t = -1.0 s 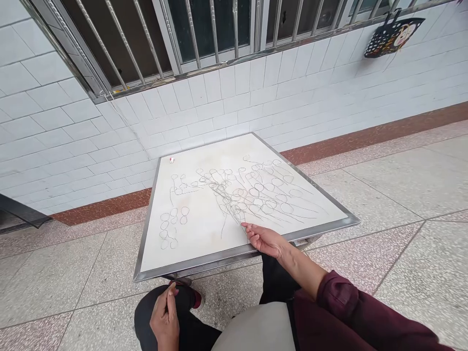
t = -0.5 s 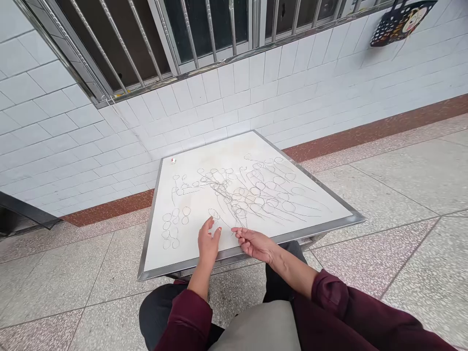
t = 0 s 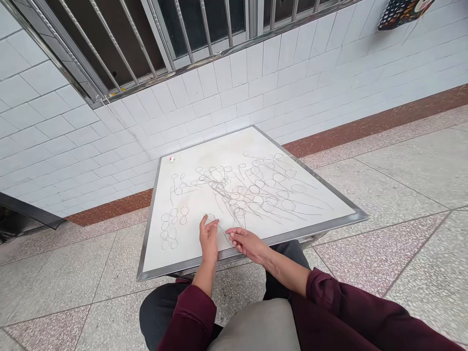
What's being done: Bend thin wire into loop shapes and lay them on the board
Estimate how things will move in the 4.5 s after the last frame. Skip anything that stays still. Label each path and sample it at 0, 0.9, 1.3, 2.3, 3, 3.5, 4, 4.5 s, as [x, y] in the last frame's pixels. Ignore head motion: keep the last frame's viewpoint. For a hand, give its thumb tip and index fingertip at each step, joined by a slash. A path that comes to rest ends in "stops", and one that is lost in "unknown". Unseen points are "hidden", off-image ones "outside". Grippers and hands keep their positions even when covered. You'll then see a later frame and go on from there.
thin metal wire: [219, 225] [218, 227] [222, 232] [209, 241] [207, 251] [206, 258] [209, 264] [208, 268]
left hand: [215, 224]/[207, 216] [213, 238]/[212, 227] [213, 249]/[213, 237] [206, 259]/[202, 241] [198, 285]/[196, 269] [198, 269]/[197, 258] [202, 266]/[199, 253] [204, 266]/[196, 250]
right hand: [229, 235]/[228, 233] [224, 229]/[222, 229] [230, 221]/[229, 221] [217, 245]/[215, 239] [221, 248]/[219, 243] [216, 266]/[216, 259] [213, 269]/[214, 268] [212, 273]/[214, 271]

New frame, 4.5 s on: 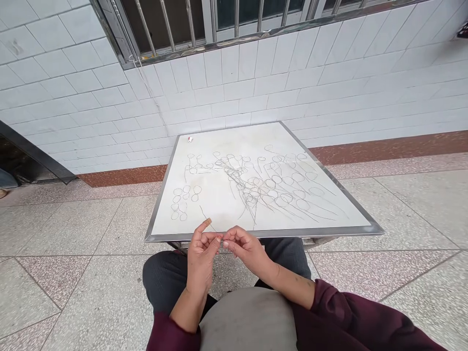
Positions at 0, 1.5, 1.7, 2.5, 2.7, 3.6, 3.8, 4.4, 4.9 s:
thin metal wire: [221, 238] [219, 233] [218, 236] [217, 229] [218, 229] [218, 234] [219, 236] [222, 237] [223, 237]
left hand: [219, 235]/[210, 221] [221, 244]/[213, 223] [218, 242]/[210, 223] [212, 236]/[203, 223] [212, 235]/[203, 223] [214, 238]/[207, 223] [219, 239]/[213, 225] [221, 239]/[222, 228] [219, 237]/[221, 225]
right hand: [224, 242]/[225, 242] [225, 228]/[223, 231] [227, 229]/[224, 232] [222, 228]/[224, 229] [221, 230]/[224, 230] [221, 237]/[220, 232] [223, 237]/[221, 239] [227, 237]/[226, 242] [229, 235]/[228, 240]

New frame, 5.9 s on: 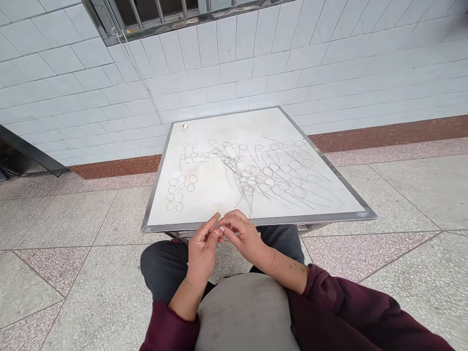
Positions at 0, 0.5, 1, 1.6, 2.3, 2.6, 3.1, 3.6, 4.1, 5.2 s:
left hand: [220, 230]/[218, 215] [220, 230]/[220, 215] [220, 230]/[216, 213] [222, 234]/[217, 216] [218, 236]/[211, 214] [218, 238]/[211, 215] [221, 238]/[221, 217] [210, 226]/[211, 210] [214, 230]/[208, 216] [219, 236]/[215, 219]
right hand: [223, 228]/[219, 226] [224, 226]/[223, 229] [225, 226]/[225, 232] [227, 229]/[222, 232] [223, 234]/[223, 236] [223, 236]/[221, 238] [224, 235]/[221, 239] [225, 230]/[223, 232] stops

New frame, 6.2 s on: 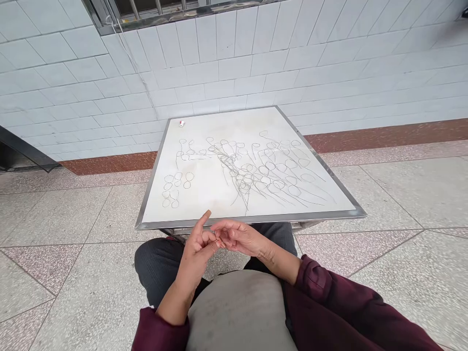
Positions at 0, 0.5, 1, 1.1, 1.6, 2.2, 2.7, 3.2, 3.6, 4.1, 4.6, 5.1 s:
thin metal wire: [218, 237] [218, 232] [217, 231] [217, 231] [209, 225] [203, 206] [191, 196] [186, 196] stops
left hand: [221, 239]/[209, 212] [222, 236]/[211, 212] [220, 235]/[210, 213] [222, 236]/[211, 214] [210, 229]/[200, 211] [192, 215]/[189, 207] [178, 231]/[179, 225] [179, 236]/[180, 230] [191, 252]/[195, 247] [199, 268]/[197, 262] [204, 271]/[202, 264] [206, 273]/[204, 266]
right hand: [231, 233]/[212, 229] [228, 222]/[215, 226] [227, 222]/[213, 225] [226, 222]/[214, 227] [214, 217]/[212, 216] [205, 202]/[206, 203] [195, 193]/[195, 193] [190, 192]/[189, 192] [197, 200]/[195, 200] [220, 252]/[212, 256] [238, 249]/[234, 252] [235, 250]/[230, 250]

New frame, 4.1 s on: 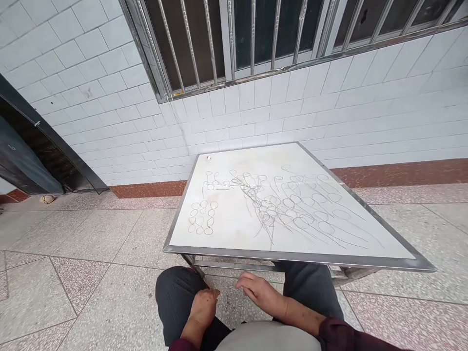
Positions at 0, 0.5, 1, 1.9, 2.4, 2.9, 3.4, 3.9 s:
thin metal wire: hidden hidden hidden [261, 219] [279, 210] [256, 231] [245, 237] [240, 261]
left hand: [221, 306]/[219, 298] [226, 312]/[224, 303] [228, 315]/[226, 306] [221, 312]/[226, 302] [240, 307]/[247, 302] [241, 236]/[241, 225] [239, 250]/[231, 233] [231, 249]/[223, 237]
right hand: [245, 287]/[236, 290] [266, 291]/[261, 295] [262, 291]/[256, 291] [264, 228]/[261, 233] [292, 208]/[289, 209] [273, 225]/[272, 228] [264, 243]/[265, 245] [250, 274]/[249, 271]

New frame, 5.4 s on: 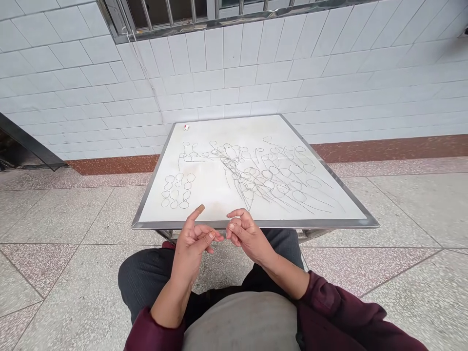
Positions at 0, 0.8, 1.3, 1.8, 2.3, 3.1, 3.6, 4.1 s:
left hand: [215, 231]/[202, 208] [221, 245]/[213, 218] [223, 247]/[216, 221] [220, 241]/[213, 220] [219, 236]/[213, 220] [219, 242]/[210, 213] [227, 246]/[211, 216] [226, 238]/[214, 218]
right hand: [231, 224]/[226, 216] [229, 240]/[221, 242] [228, 241]/[221, 245] [224, 239]/[224, 239] [223, 239]/[216, 237] [223, 241]/[216, 239] [224, 244]/[221, 243] [229, 233]/[227, 232]

